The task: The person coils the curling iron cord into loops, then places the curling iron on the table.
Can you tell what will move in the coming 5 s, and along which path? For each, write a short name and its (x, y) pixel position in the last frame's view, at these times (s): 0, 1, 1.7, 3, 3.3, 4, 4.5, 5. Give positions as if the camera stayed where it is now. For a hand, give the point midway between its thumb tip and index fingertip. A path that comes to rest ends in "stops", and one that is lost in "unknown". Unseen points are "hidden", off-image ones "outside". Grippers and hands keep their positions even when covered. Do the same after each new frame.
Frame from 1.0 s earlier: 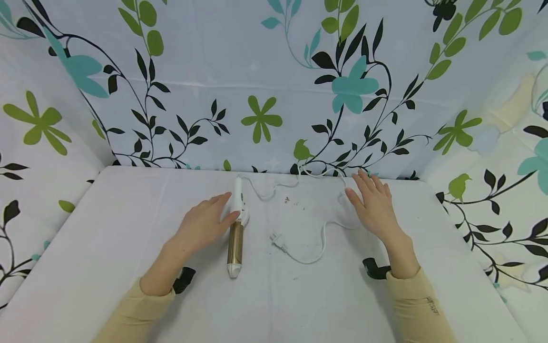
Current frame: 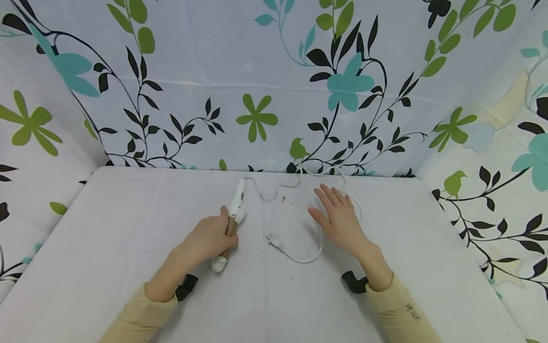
white and gold curling iron with cord: (232, 224) (248, 199) (250, 206) (260, 206) (251, 195) (241, 192) (245, 204) (256, 216)
left hand: (225, 222) (235, 208) (232, 213) (246, 211) (239, 202) (231, 202) (231, 212) (241, 217)
right hand: (308, 199) (296, 217) (294, 211) (306, 199) (298, 205) (292, 218) (297, 213) (302, 205)

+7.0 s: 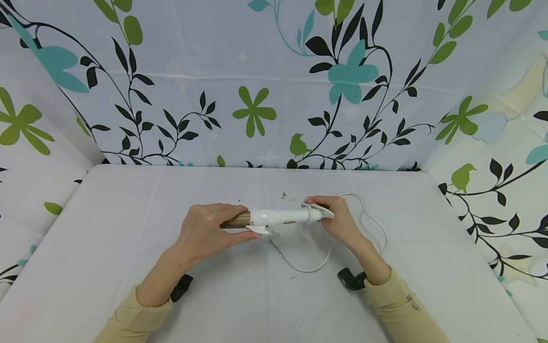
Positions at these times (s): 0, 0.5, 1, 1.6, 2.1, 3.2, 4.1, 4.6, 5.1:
white and gold curling iron with cord: (258, 218) (256, 214) (251, 209) (248, 207) (243, 204) (242, 206) (245, 209) (253, 219) (257, 226)
left hand: (250, 226) (247, 223) (245, 217) (240, 219) (236, 216) (232, 219) (234, 222) (240, 230) (243, 237)
right hand: (301, 204) (302, 209) (296, 215) (294, 222) (291, 215) (291, 224) (292, 217) (297, 211) (298, 211)

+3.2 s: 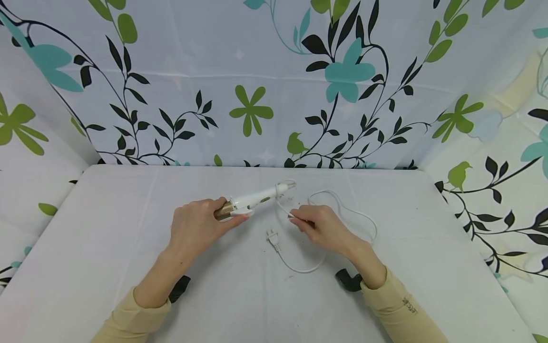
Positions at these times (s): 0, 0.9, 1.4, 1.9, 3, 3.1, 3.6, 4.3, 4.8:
white and gold curling iron with cord: (239, 206) (242, 208) (250, 218) (254, 225) (258, 231) (258, 232) (259, 230) (258, 224) (255, 218)
left hand: (229, 219) (232, 222) (237, 230) (241, 237) (247, 243) (246, 244) (247, 243) (250, 236) (247, 228)
right hand: (288, 223) (289, 216) (294, 210) (295, 210) (302, 207) (302, 207) (302, 206) (305, 198) (304, 205)

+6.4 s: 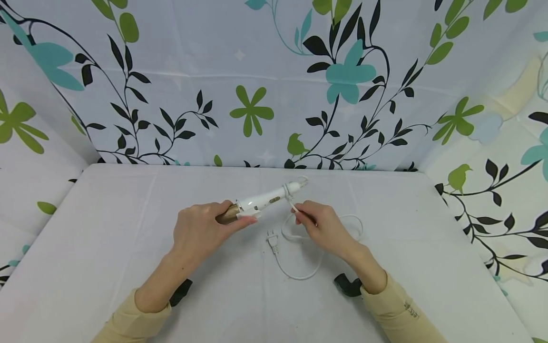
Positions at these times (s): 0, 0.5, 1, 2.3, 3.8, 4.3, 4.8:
white and gold curling iron with cord: (245, 208) (243, 206) (242, 203) (241, 206) (248, 218) stops
right hand: (289, 216) (299, 205) (301, 203) (286, 222) (306, 204) stops

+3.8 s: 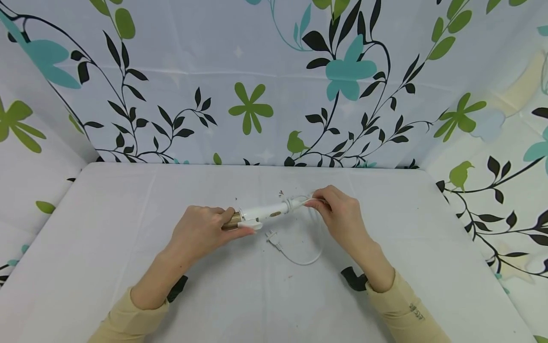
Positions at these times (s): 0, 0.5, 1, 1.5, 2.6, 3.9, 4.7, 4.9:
white and gold curling iron with cord: (247, 217) (245, 216) (247, 219) (256, 232) (258, 232) (248, 209) (235, 198) (235, 197)
left hand: (233, 231) (230, 230) (230, 232) (240, 244) (245, 242) (237, 223) (223, 217) (222, 217)
right hand: (305, 203) (306, 204) (308, 201) (308, 202) (299, 213) (295, 210) (298, 206) (296, 211)

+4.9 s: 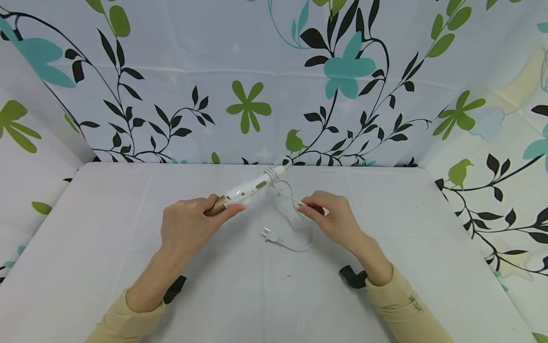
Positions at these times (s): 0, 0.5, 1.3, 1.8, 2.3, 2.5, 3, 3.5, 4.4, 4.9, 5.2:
white and gold curling iron with cord: (233, 197) (234, 198) (238, 200) (246, 213) (251, 219) (252, 218) (249, 218) (256, 232) (268, 243) (273, 244) (274, 246)
left hand: (220, 218) (221, 218) (223, 215) (231, 219) (232, 229) (232, 228) (229, 226) (234, 241) (248, 249) (255, 248) (258, 249)
right hand: (295, 211) (294, 213) (293, 213) (299, 204) (296, 209) (302, 201) (309, 197) (296, 216) (299, 212) stops

